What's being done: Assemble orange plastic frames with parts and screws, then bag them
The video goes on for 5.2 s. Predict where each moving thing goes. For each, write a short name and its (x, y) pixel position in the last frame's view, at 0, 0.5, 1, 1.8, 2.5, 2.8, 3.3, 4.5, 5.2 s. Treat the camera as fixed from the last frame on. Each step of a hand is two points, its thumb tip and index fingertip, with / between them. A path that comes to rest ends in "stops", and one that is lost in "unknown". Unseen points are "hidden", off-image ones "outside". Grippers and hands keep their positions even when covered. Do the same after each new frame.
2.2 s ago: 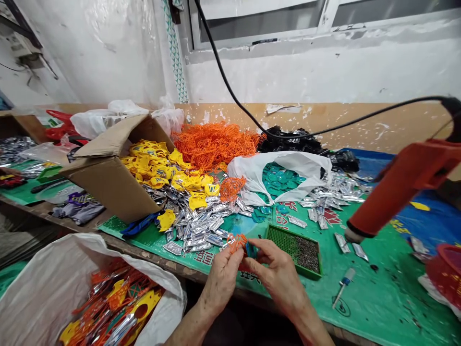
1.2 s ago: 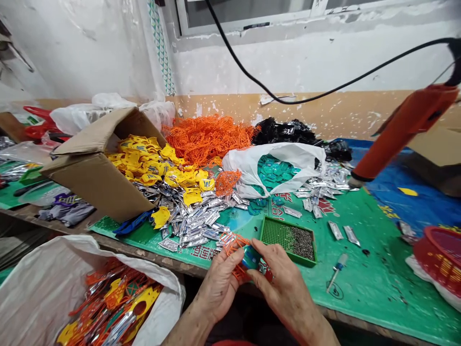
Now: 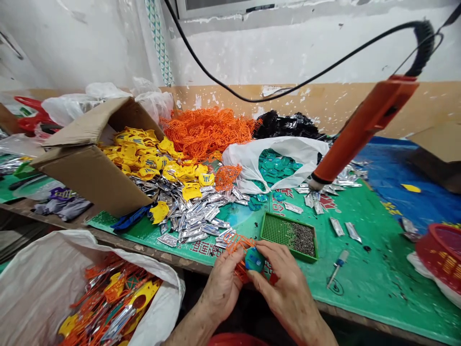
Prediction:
orange plastic lattice frame: (243, 259) (244, 258) (244, 257) (234, 284) (208, 273) (212, 274) (245, 275) (272, 271) (272, 270)
teal plastic cover piece: (254, 259) (255, 260) (254, 260) (238, 279) (208, 267) (212, 268) (245, 267) (273, 266) (272, 265)
orange electric screwdriver: (362, 130) (362, 130) (362, 130) (362, 130) (362, 130) (362, 130) (362, 130) (347, 185) (345, 186)
left hand: (247, 247)/(252, 243) (248, 248)/(254, 243) (247, 249)/(253, 244) (245, 283)/(247, 268) (214, 266)/(215, 252) (215, 269)/(217, 255) (249, 266)/(249, 255) (279, 267)/(279, 260) (278, 265)/(277, 260)
right hand: (254, 266)/(253, 250) (255, 266)/(255, 249) (253, 265)/(252, 250) (243, 285)/(240, 272) (229, 243)/(227, 242) (228, 243)/(228, 245) (385, 182)/outside (300, 198)/(308, 195) (300, 199)/(307, 199)

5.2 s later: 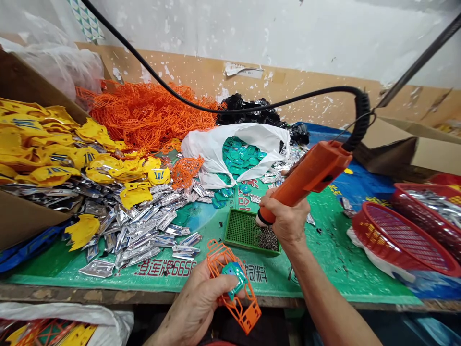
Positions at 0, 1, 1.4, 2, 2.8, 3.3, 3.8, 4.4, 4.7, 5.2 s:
orange plastic lattice frame: (235, 285) (234, 277) (233, 277) (231, 277) (229, 279) (232, 279) (235, 278) (233, 277) (231, 274) (229, 273)
teal plastic cover piece: (234, 279) (234, 269) (234, 268) (232, 268) (230, 272) (234, 274) (234, 270) (232, 270) (230, 268) (227, 264)
orange electric screwdriver: (305, 180) (311, 180) (355, 197) (323, 226) (336, 237) (377, 209) (311, 177) (306, 181) (308, 181) (317, 178)
left hand: (241, 279)/(241, 270) (240, 267)/(237, 258) (243, 270)/(238, 258) (241, 274)/(240, 257) (243, 276)/(238, 265) (242, 281)/(243, 268) (236, 274)/(237, 259) (234, 273)/(234, 259) (233, 270)/(233, 253) (229, 267)/(226, 250)
right hand: (263, 196)/(269, 194) (266, 195)/(272, 193) (282, 214)/(293, 209) (269, 240)/(297, 187) (250, 254)/(265, 223) (280, 224)/(298, 192) (266, 196)/(270, 197) (264, 198)/(268, 198) (263, 198)/(268, 199) (269, 195)/(274, 195)

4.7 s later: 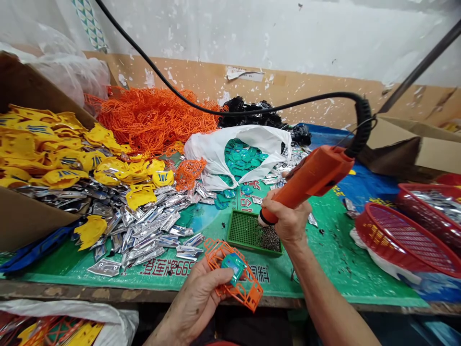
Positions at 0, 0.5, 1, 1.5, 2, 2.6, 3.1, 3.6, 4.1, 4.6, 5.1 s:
orange electric screwdriver: (308, 182) (316, 180) hidden hidden hidden (357, 181) (314, 184) (310, 186) (350, 192) hidden hidden
left hand: (236, 270)/(236, 253) (232, 266)/(229, 250) (230, 269)/(232, 253) (230, 268)/(232, 251) (233, 270)/(234, 256) (234, 263)/(231, 252) (232, 262)/(229, 254) (232, 262)/(228, 255) (229, 258)/(227, 249) (229, 258)/(231, 249) (231, 260)/(233, 250)
right hand: (264, 199)/(269, 199) (270, 196)/(276, 196) (282, 239)/(310, 189) (273, 241)/(298, 187) (270, 246)/(291, 198) (280, 198)/(286, 201) (269, 198)/(275, 198) (267, 199)/(272, 198) (286, 205)/(291, 205) (273, 246)/(294, 191) (266, 249)/(288, 199)

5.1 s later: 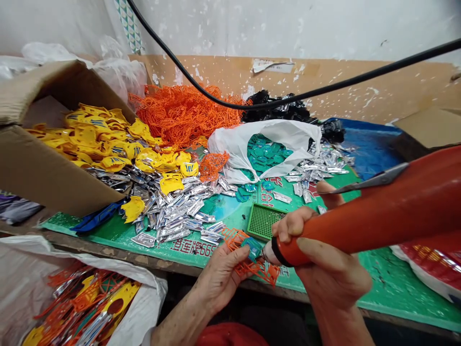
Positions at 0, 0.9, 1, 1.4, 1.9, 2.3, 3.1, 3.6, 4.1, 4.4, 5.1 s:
orange plastic lattice frame: (252, 257) (252, 266) (253, 268) (206, 290) (174, 274) (178, 257) (219, 241) (237, 257) (245, 267) (246, 269) (251, 266)
teal plastic cover piece: (252, 249) (253, 256) (253, 258) (212, 279) (181, 263) (184, 253) (216, 255) (236, 256) (242, 263) (244, 266) (247, 265)
orange electric screwdriver: hidden hidden hidden (349, 170) (405, 127) stops
small silver plastic trim piece: hidden hidden hidden (205, 236) (203, 237) (200, 234) (220, 265) hidden hidden hidden hidden
left hand: (252, 247)/(254, 239) (257, 255)/(259, 249) (257, 255)/(259, 249) (212, 272)/(217, 255) (175, 262)/(179, 241) (175, 254)/(177, 243) (219, 262)/(231, 264) (225, 285)/(249, 275) (231, 294)/(253, 287) (235, 298)/(257, 293) (234, 289)/(246, 280)
right hand: (294, 236)/(321, 191) (289, 256)/(317, 206) (298, 256)/(322, 206) (295, 191)/(321, 177) (212, 237)/(208, 236) (210, 234)/(204, 235) (229, 263)/(228, 257) (254, 286)/(243, 284) (257, 300)/(250, 298) (256, 301)/(253, 301) (262, 297)/(252, 291)

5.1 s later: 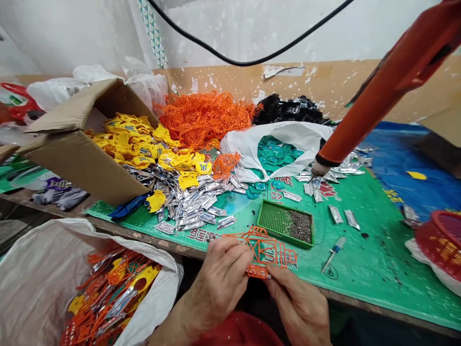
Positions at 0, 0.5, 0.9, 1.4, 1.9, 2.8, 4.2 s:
small silver plastic trim piece: hidden (248, 269) (247, 266) (245, 267) (253, 271) (260, 276) (258, 277)
left hand: (244, 270)/(255, 262) (237, 264)/(248, 267) (237, 264)/(248, 269) (238, 265)/(247, 270) (239, 270)/(253, 258) (251, 277)/(260, 277) (239, 275)/(256, 283)

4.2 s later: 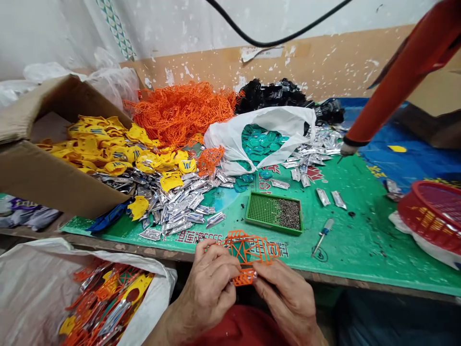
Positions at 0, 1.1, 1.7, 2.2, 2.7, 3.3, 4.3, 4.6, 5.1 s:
orange plastic lattice frame: (249, 253) hidden (229, 254) (232, 254) (233, 254) (233, 253) (233, 258) stops
orange electric screwdriver: (400, 82) (400, 82) (326, 100) (328, 147) (321, 152) (321, 154) (300, 143) (298, 147) (301, 152)
small silver plastic trim piece: (245, 277) hidden (233, 238) (238, 237) (240, 237) (240, 237) stops
right hand: (257, 278)/(251, 273) (375, 145)/(444, 109) (286, 141)/(292, 123) (286, 171)/(291, 173) (283, 174)/(287, 176) (283, 176)/(286, 177) (260, 190)/(268, 154) (258, 193)/(268, 157) (255, 197)/(265, 159)

